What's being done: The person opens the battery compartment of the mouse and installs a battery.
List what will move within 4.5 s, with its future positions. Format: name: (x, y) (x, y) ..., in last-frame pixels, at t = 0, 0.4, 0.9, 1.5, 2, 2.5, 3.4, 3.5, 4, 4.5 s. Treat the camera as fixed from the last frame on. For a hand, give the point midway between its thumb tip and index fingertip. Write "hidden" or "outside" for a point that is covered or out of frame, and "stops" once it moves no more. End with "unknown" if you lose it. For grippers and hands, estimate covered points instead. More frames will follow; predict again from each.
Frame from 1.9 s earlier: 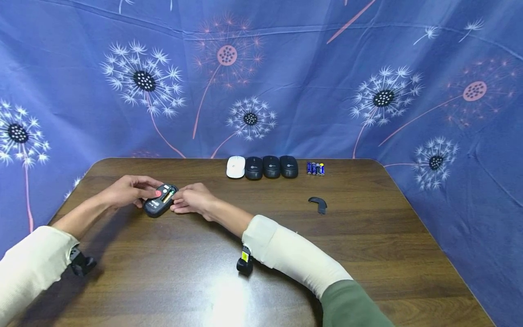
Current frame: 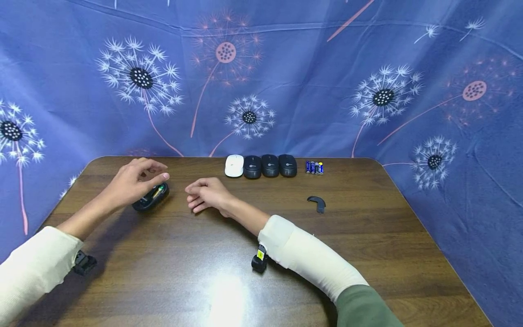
white mouse: (234, 165) (234, 165) (234, 165) (234, 165) (234, 165) (234, 165) (234, 165) (233, 165) (231, 169) (230, 176)
left hand: (170, 173) (190, 183) (205, 184) (220, 178) (230, 174) (235, 173) (233, 174) (233, 174) (231, 178) (232, 187)
right hand: (188, 192) (198, 196) (214, 201) (239, 196) (251, 181) (248, 177) (237, 177) (237, 177) (237, 182) (238, 191)

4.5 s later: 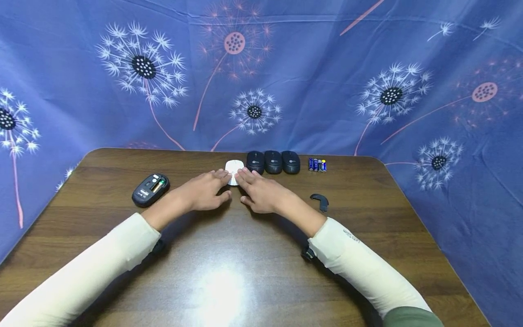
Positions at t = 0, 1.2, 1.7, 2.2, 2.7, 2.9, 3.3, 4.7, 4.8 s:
white mouse: (234, 172) (245, 193) (247, 196) (248, 195) (249, 196) (249, 198) stops
left hand: (235, 183) (246, 207) (247, 206) (247, 200) (249, 198) (250, 198) (252, 197) (254, 194) (252, 193)
right hand: (242, 187) (255, 211) (259, 201) (259, 197) (260, 197) (261, 197) (261, 199) stops

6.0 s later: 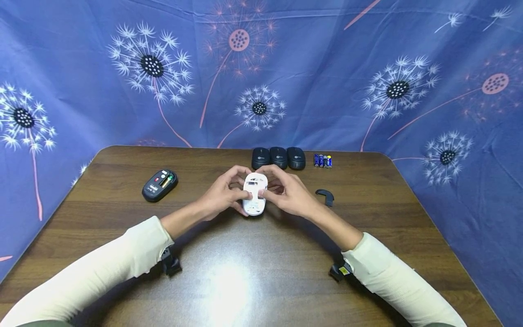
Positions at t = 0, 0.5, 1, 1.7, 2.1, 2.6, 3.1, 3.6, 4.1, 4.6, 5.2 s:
white battery cover: (260, 179) (263, 171) (271, 164) (295, 168) (313, 168) (338, 169) (343, 180) (345, 188) stops
right hand: (262, 183) (266, 174) (273, 167) (303, 169) (321, 170) (345, 171) (352, 183) (355, 191) (359, 187) (353, 174) (341, 167)

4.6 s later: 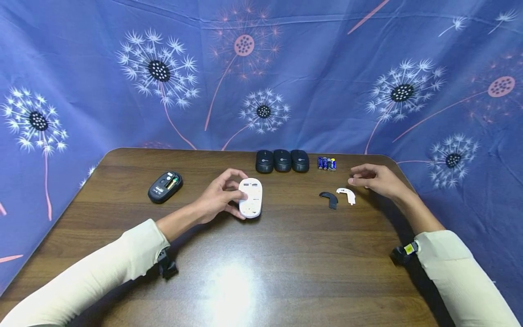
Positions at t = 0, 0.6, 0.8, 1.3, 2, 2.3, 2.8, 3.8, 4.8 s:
blue and yellow battery: (333, 163) (333, 163) (333, 163) (333, 163) (355, 154) (360, 155) (360, 158) (328, 165) (288, 174)
right hand: (357, 176) (344, 169) (343, 167) (337, 163) (358, 153) (361, 156) (364, 157) (331, 165) (292, 176)

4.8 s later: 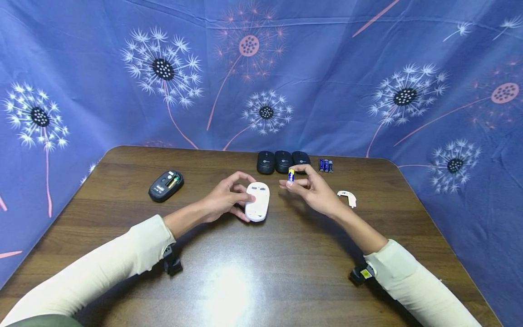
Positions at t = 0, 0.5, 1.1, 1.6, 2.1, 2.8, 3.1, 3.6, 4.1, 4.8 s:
blue and yellow battery: (291, 175) (273, 180) (264, 185) (265, 195) (267, 196) (266, 199) (266, 200) (267, 199) (265, 199) (260, 200)
right hand: (294, 177) (275, 182) (267, 187) (270, 187) (268, 191) (268, 194) (268, 194) (268, 194) (266, 195) (269, 201)

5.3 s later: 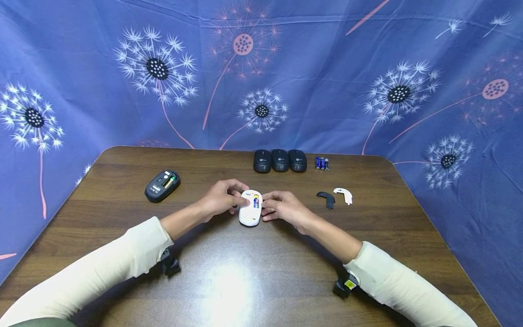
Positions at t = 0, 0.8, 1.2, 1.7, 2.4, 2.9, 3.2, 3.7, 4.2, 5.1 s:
black mouse: (262, 161) (262, 161) (262, 161) (262, 161) (262, 161) (261, 161) (258, 161) (248, 162) (245, 165) (245, 167)
left hand: (253, 198) (248, 186) (248, 175) (250, 166) (258, 166) (262, 167) (260, 168) (249, 168) (245, 171) (246, 164)
right hand: (265, 203) (273, 190) (277, 179) (276, 170) (271, 174) (269, 171) (267, 170) (257, 171) (256, 174) (254, 170)

